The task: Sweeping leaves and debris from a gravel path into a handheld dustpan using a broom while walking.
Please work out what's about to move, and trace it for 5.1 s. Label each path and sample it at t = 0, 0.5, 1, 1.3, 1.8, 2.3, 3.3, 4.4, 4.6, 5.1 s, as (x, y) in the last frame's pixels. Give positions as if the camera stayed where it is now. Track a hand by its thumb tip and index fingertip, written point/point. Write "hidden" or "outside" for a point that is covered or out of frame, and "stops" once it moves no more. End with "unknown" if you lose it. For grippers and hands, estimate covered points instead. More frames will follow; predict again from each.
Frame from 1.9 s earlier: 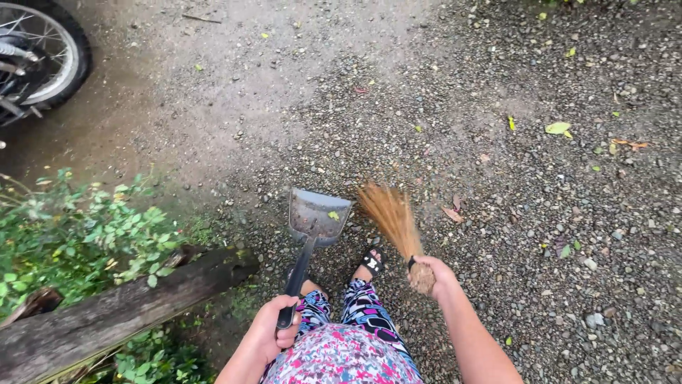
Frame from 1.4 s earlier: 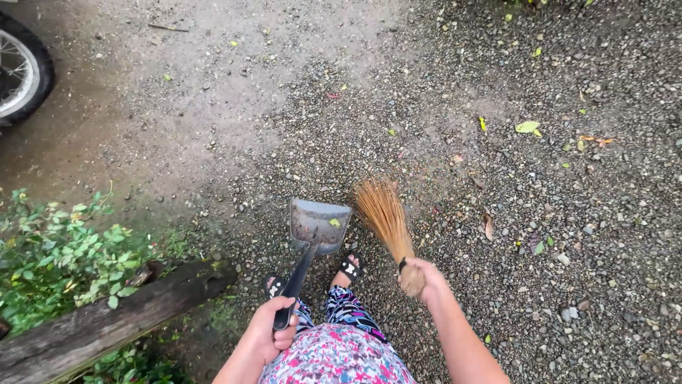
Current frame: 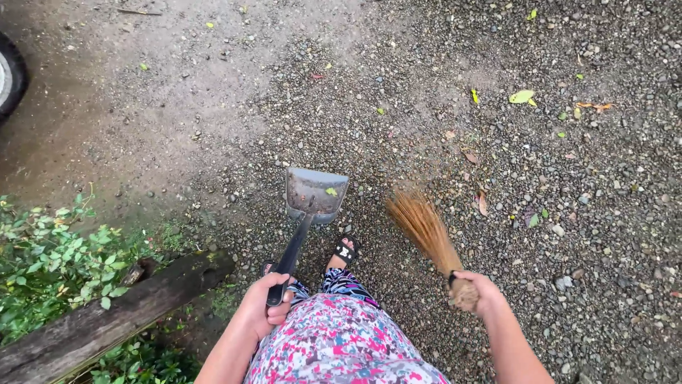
brown stick broom: (433, 240) (448, 247) (376, 189) (236, 132) (317, 113) (312, 118) (268, 1) (408, 87) (372, 74) outside
gray dustpan with long black handle: (310, 212) (309, 204) (248, 178) (200, 158) (165, 131) (157, 118) (177, 45) outside outside outside
left hand: (287, 278)/(291, 282) (285, 269)/(287, 273) (232, 234)/(231, 241) (192, 208)/(198, 214) (158, 186)/(159, 192) (140, 171)/(156, 176) (172, 98)/(169, 104) (175, 34)/(169, 39) (163, 25)/(171, 37) (102, 3)/(113, 18)
right hand: (454, 275)/(456, 276) (464, 274)/(461, 277) (359, 195)/(361, 197) (248, 164)/(252, 166) (289, 150)/(301, 153) (303, 131)/(312, 134) (244, 26)/(256, 36) (385, 99)/(388, 101) (378, 87)/(375, 92) outside

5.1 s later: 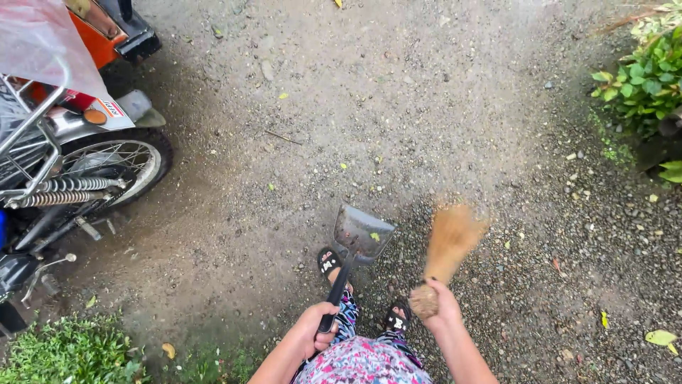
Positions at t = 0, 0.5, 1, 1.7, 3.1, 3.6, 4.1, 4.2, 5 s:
brown stick broom: (445, 254) (363, 195) (347, 167) (367, 162) (438, 172) (500, 195) (558, 233) (586, 256) (629, 210)
gray dustpan with long black handle: (356, 247) (312, 225) (303, 219) (300, 196) (366, 182) (436, 168) (507, 155) (521, 151) (563, 100)
left hand: (337, 309)/(337, 313) (299, 283)/(296, 290) (280, 281)/(280, 288) (276, 254)/(276, 260) (345, 234)/(344, 241) (411, 212)/(410, 219) (467, 203)/(465, 213) (476, 198)/(473, 206) (525, 130)/(517, 133)
right hand: (424, 280)/(426, 282) (344, 218)/(345, 219) (324, 189)/(328, 189) (357, 189)/(361, 191) (443, 202)/(443, 203) (506, 224)/(501, 227) (562, 260)/(555, 264) (571, 268)/(568, 273) (573, 192)/(581, 211)

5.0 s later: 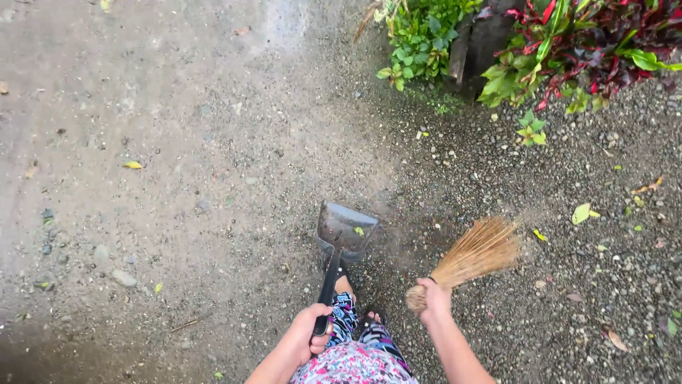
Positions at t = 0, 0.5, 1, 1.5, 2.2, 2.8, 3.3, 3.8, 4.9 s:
brown stick broom: (467, 261) (441, 245) (475, 261) (434, 191) (456, 118) (486, 119) (532, 119) (551, 158) (556, 195)
gray dustpan with long black handle: (340, 243) (335, 226) (340, 213) (376, 197) (419, 158) (426, 160) (431, 147) (467, 144) (480, 148)
left hand: (330, 308)/(326, 317) (320, 286)/(317, 294) (324, 277)/(326, 282) (357, 258)/(356, 264) (412, 226)/(413, 232) (416, 222)/(419, 228) (426, 214)/(425, 220) (446, 205)/(444, 213) (438, 185)/(435, 190)
right hand: (418, 281)/(438, 281) (432, 272)/(437, 273) (454, 277)/(457, 278) (446, 223)/(447, 220) (465, 139)/(460, 143) (481, 129)/(478, 132) (529, 133)/(526, 137) (544, 177)/(540, 181) (525, 216)/(530, 224)

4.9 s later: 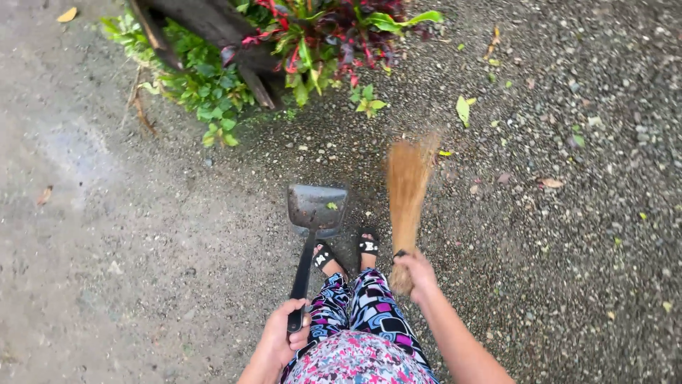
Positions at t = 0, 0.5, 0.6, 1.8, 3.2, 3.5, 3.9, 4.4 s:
brown stick broom: (406, 210) (439, 221) (434, 224) (546, 167) (518, 149) (497, 139) (488, 134) (511, 106)
gray dustpan with long black handle: (314, 225) (328, 223) (334, 222) (428, 201) (466, 150) (443, 143) (419, 127) (426, 104)
left hand: (303, 302)/(305, 307) (315, 297)/(317, 300) (319, 295)/(322, 297) (416, 282)/(422, 283) (448, 212)/(444, 218) (427, 202)/(424, 208) (402, 181)/(404, 188) (409, 166)/(412, 170)
right hand: (394, 260)/(406, 248) (434, 262)/(444, 255) (426, 277)/(438, 264) (540, 198)/(537, 195) (509, 195)/(511, 192) (494, 168)/(494, 169) (504, 165)/(500, 168) (520, 137)/(520, 143)

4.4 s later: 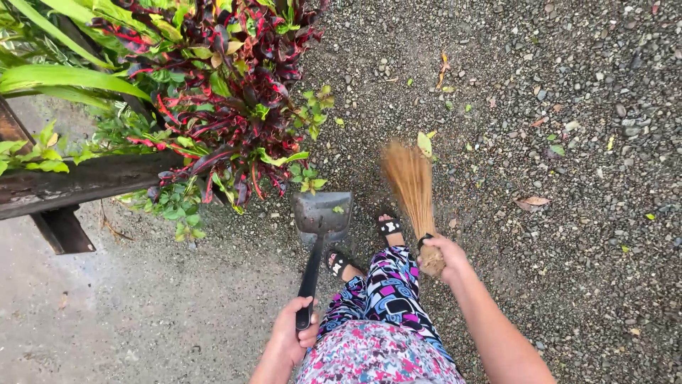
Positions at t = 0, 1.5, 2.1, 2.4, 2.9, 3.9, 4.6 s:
brown stick broom: (417, 203) (401, 127) (358, 109) (395, 85) (450, 79) (542, 133) (410, 35)
gray dustpan with long black handle: (322, 228) (366, 169) (353, 177) (361, 170) (377, 163) (429, 121) (413, 84)
left hand: (308, 301)/(313, 303) (370, 233)/(374, 242) (363, 247)/(369, 254) (367, 244)/(372, 247) (376, 237)/(381, 247) (418, 193)/(417, 204) (397, 144)/(394, 150)
right hand: (425, 240)/(435, 235) (401, 169)/(402, 164) (368, 130)/(366, 134) (370, 103)/(370, 107) (438, 91)/(434, 101) (527, 153)/(525, 161) (400, 73)/(399, 75)

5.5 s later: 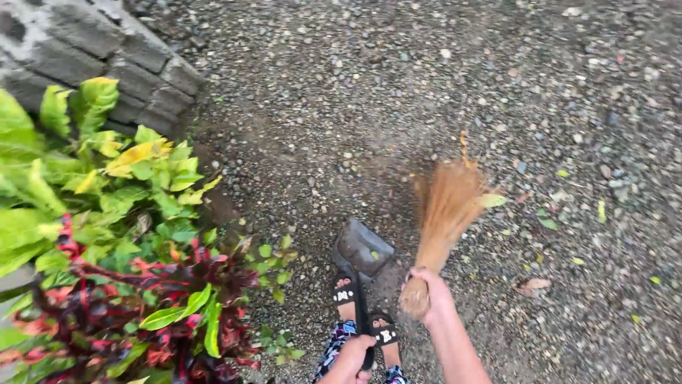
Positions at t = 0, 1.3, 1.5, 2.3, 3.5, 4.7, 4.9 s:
brown stick broom: (443, 229) (398, 174) (385, 177) (517, 187) (635, 298) (646, 318) (661, 327)
gray dustpan with long black handle: (359, 262) (354, 258) (353, 255) (387, 266) (471, 293) (542, 320) (562, 319)
left hand: (372, 340)/(370, 350) (377, 336)/(375, 344) (379, 333)/(378, 346) (381, 335)/(378, 347) (464, 375)/(459, 377) outside outside
right hand: (409, 272)/(411, 277) (389, 201)/(388, 206) (363, 223)/(367, 223) (526, 218)/(516, 219) (634, 341)/(623, 338) (661, 381)/(639, 361) (655, 380)/(644, 366)

